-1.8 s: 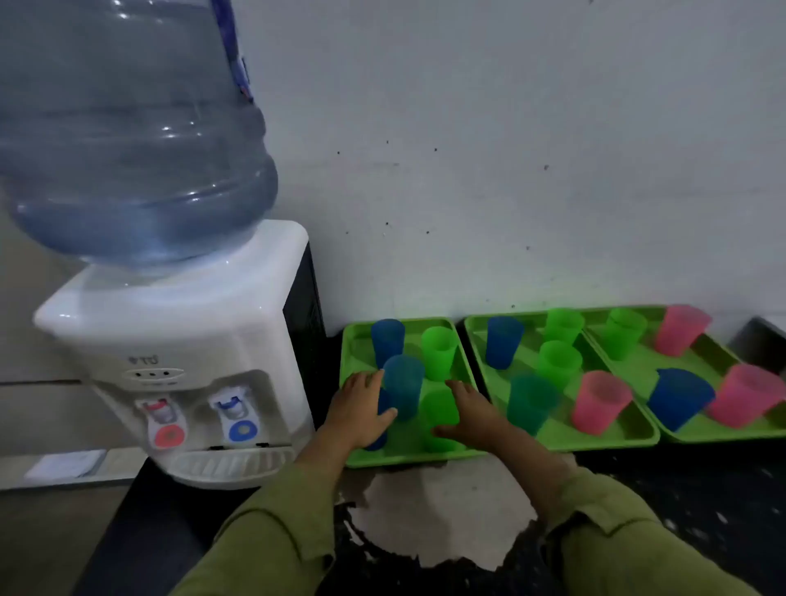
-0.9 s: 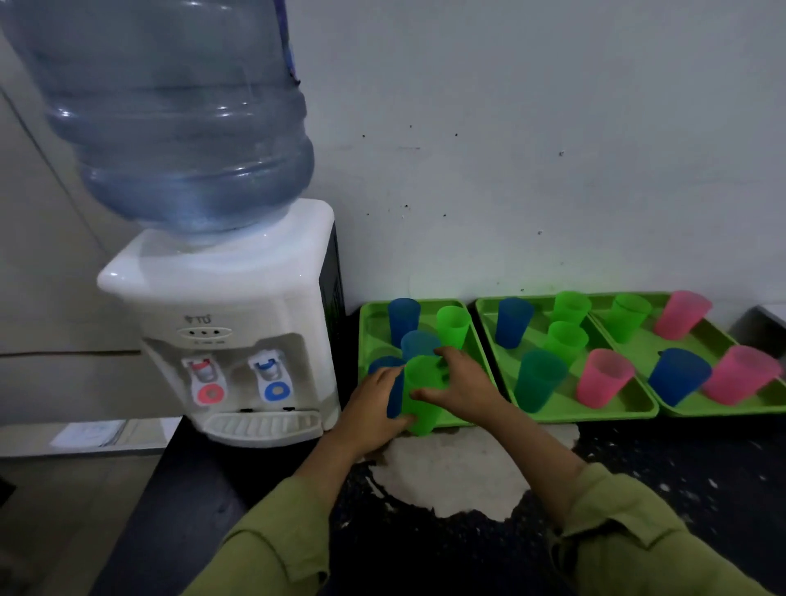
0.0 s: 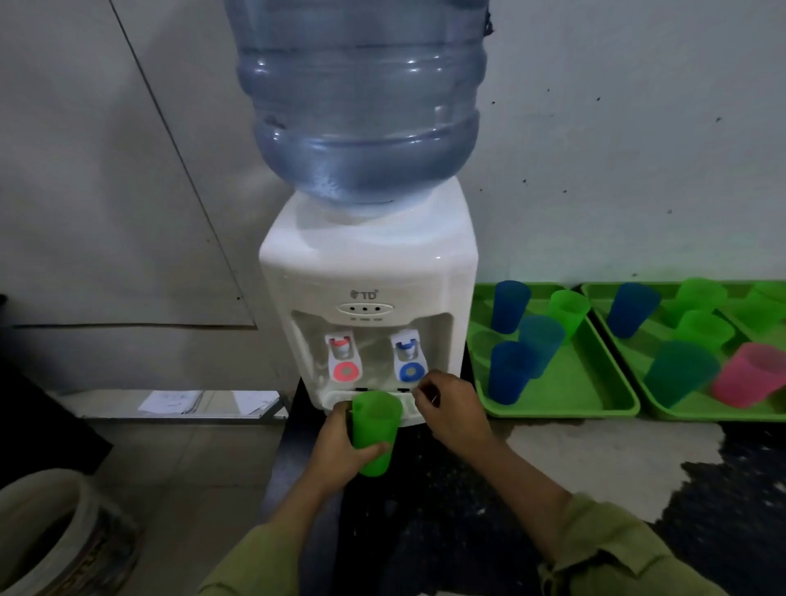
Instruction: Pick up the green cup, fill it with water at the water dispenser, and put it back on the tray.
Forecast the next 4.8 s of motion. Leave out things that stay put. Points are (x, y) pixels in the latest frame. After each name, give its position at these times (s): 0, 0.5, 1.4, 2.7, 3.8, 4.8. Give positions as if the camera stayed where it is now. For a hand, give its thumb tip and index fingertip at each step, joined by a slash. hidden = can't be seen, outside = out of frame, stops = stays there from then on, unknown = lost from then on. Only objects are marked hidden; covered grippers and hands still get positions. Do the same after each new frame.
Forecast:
green plastic cup: (375, 430) (347, 393) (342, 387) (344, 383) (343, 382) (339, 389)
red and white tap lever: (344, 365) (344, 365) (348, 370) (366, 347) (366, 347) (347, 372)
left hand: (386, 446)/(364, 407) (361, 412)/(342, 376) (351, 410)/(333, 365) stops
right hand: (415, 390)/(422, 396) (376, 376)/(378, 378) (360, 368)/(366, 386) (437, 349)/(468, 336) (439, 342)/(467, 322) (357, 370)/(363, 381)

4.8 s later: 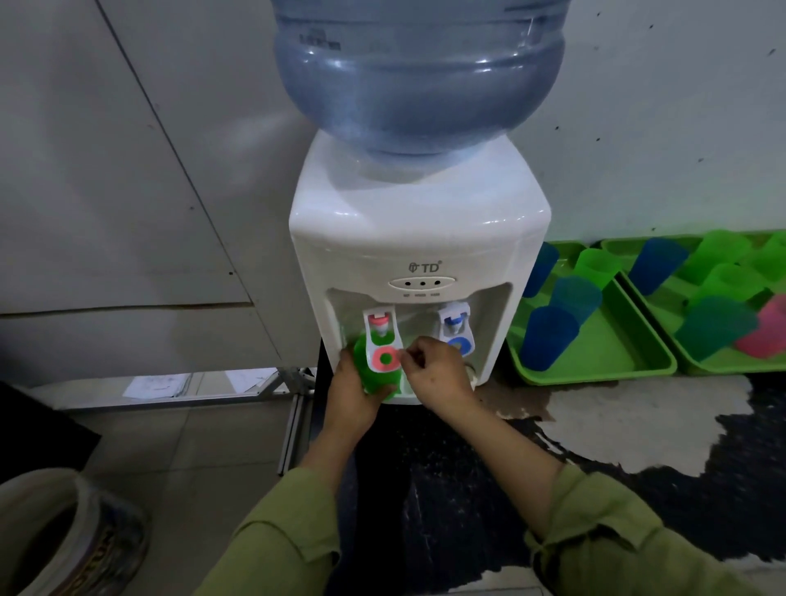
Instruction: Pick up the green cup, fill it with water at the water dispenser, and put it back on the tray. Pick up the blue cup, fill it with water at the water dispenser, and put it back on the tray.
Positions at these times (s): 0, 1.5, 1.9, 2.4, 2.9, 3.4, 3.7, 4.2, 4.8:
green plastic cup: (376, 370) (558, 399) (621, 332) (620, 330) (624, 336) stops
dark blue plastic cup: (547, 337) (547, 337) (547, 337) (547, 337) (547, 337) (547, 337) (552, 334) (560, 334) (469, 381)
left hand: (394, 386)/(366, 345) (588, 434)/(555, 394) (656, 356)/(615, 325) (648, 348)/(611, 317) (638, 356)/(608, 329) (546, 390)/(532, 369) (538, 391)/(526, 368) (511, 407)/(515, 390) (422, 392)/(428, 376)
right hand: (399, 349)/(406, 361) (652, 399)/(650, 381) (677, 391)/(664, 357) (679, 396)/(656, 357) (673, 399)/(653, 370) (574, 369)/(577, 334) (544, 358)/(560, 333) (544, 357)/(572, 337) (455, 408)/(478, 382)

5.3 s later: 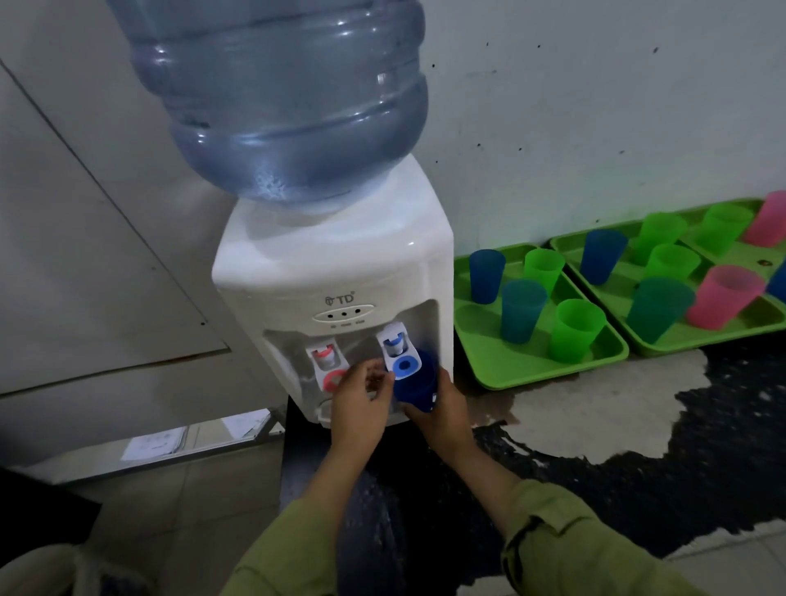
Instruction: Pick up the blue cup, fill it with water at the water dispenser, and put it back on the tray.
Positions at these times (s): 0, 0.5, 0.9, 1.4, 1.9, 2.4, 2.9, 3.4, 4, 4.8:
blue and white tap lever: (403, 360) (403, 363) (401, 371) (385, 359) (389, 357) (395, 354) (395, 354) (395, 354) (395, 354) (399, 364)
left hand: (388, 374)/(386, 363) (386, 367)/(385, 376) (381, 373)/(383, 384) (357, 359)/(363, 374) (358, 360)/(364, 379) (380, 376)/(393, 378) (383, 376)/(391, 374) (383, 401)/(381, 386) (407, 414)/(389, 385) (422, 398)/(394, 363)
right hand: (404, 409)/(423, 371) (401, 405)/(423, 376) (401, 405)/(423, 376) (401, 404)/(425, 377) (417, 389)/(446, 369) (410, 395)/(434, 370) (428, 386)/(437, 369) (429, 328)/(447, 305) (434, 321)/(454, 318) (408, 349)/(421, 362)

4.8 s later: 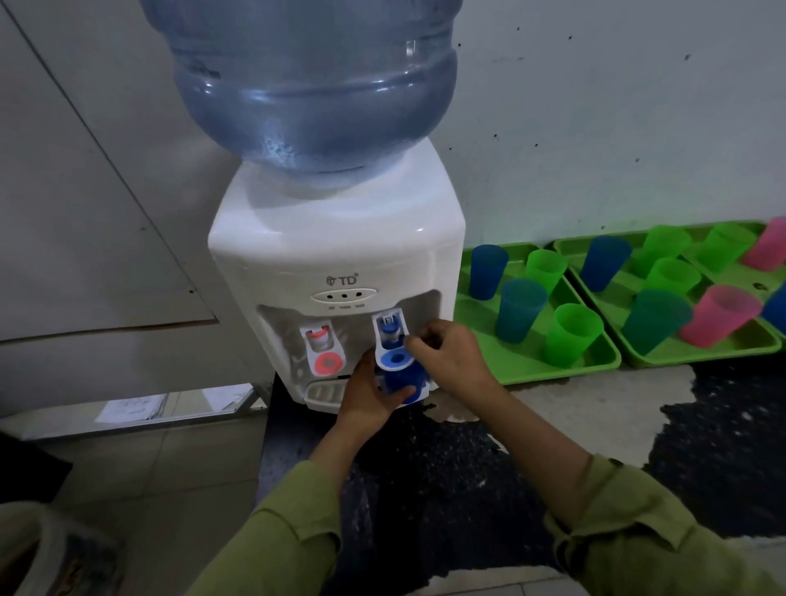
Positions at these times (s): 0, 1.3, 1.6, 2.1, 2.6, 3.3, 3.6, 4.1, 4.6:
dark blue plastic cup: (403, 377) (453, 401) (510, 361) (499, 339) (505, 340) stops
light blue plastic cup: (519, 308) (519, 308) (519, 308) (519, 308) (519, 308) (513, 307) (523, 274) (478, 345) (395, 400)
left hand: (413, 388)/(388, 351) (463, 429)/(442, 390) (494, 402)/(485, 370) (484, 385)/(474, 361) (487, 374)/(474, 350) (485, 358)/(470, 336) (489, 360)/(473, 338) (473, 400)/(444, 357) (410, 432)/(389, 385)
right hand: (405, 338)/(418, 352) (452, 433)/(461, 379) (494, 388)/(517, 345) (490, 363)/(506, 327) (500, 354)/(514, 318) (517, 313)/(519, 272) (518, 279)/(539, 237) (458, 348)/(496, 296) (369, 409)/(403, 347)

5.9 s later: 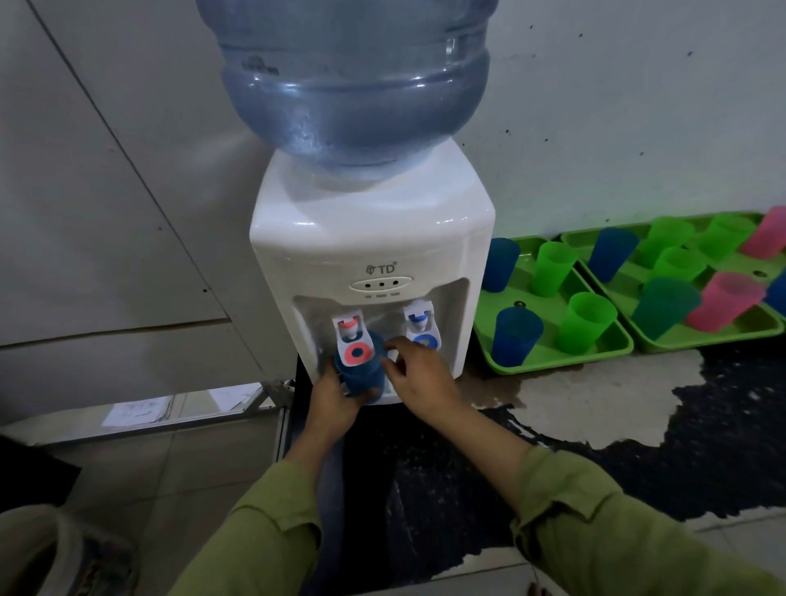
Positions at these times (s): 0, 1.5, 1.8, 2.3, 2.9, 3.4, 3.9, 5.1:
red and white tap lever: (356, 348) (354, 331) (354, 331) (354, 331) (354, 331) (354, 331) (350, 334) (356, 348)
left hand: (377, 393)/(353, 359) (371, 392)/(341, 352) (370, 391)/(342, 351) (372, 391)/(343, 351) (373, 389)/(343, 351) (372, 390)/(340, 350) (373, 389)/(341, 352) (379, 401)/(351, 364)
right hand: (380, 353)/(385, 341) (453, 315)/(481, 316) (458, 295)/(473, 290) (458, 298)/(474, 291) (459, 297)/(475, 292) (450, 311)/(470, 296) (358, 315)/(365, 342) (404, 370)/(410, 364)

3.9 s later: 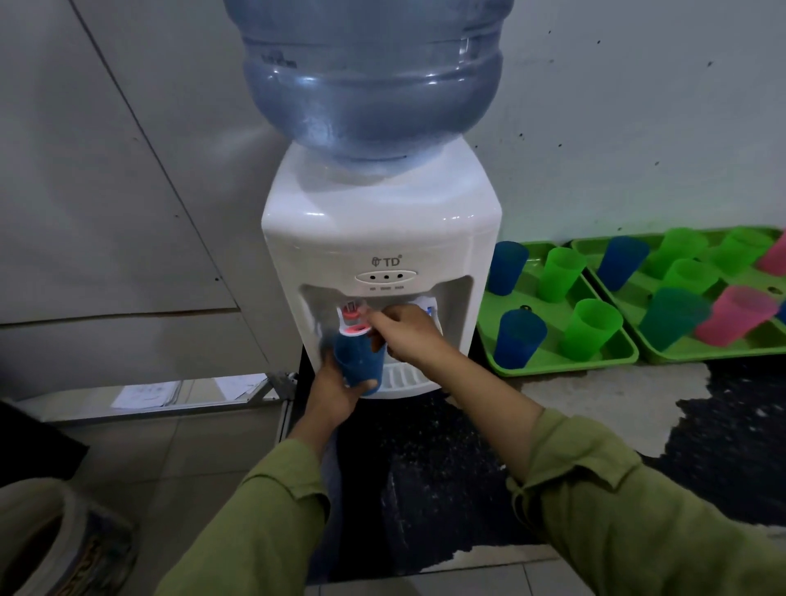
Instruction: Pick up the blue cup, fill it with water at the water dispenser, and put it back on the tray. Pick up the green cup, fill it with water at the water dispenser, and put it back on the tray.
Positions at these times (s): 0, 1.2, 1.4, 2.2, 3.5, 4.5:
light blue plastic cup: (359, 359) (364, 368) (370, 381) (542, 296) (548, 288) (549, 291)
left hand: (374, 381)/(345, 344) (379, 394)/(355, 357) (387, 406)/(362, 371) (565, 325)/(524, 285) (563, 308)/(530, 282) (582, 277)/(551, 244)
right hand: (363, 306)/(368, 333) (406, 364)/(412, 358) (437, 382)/(441, 373) (586, 303)/(590, 297) (589, 301)/(588, 283) (584, 297)/(600, 278)

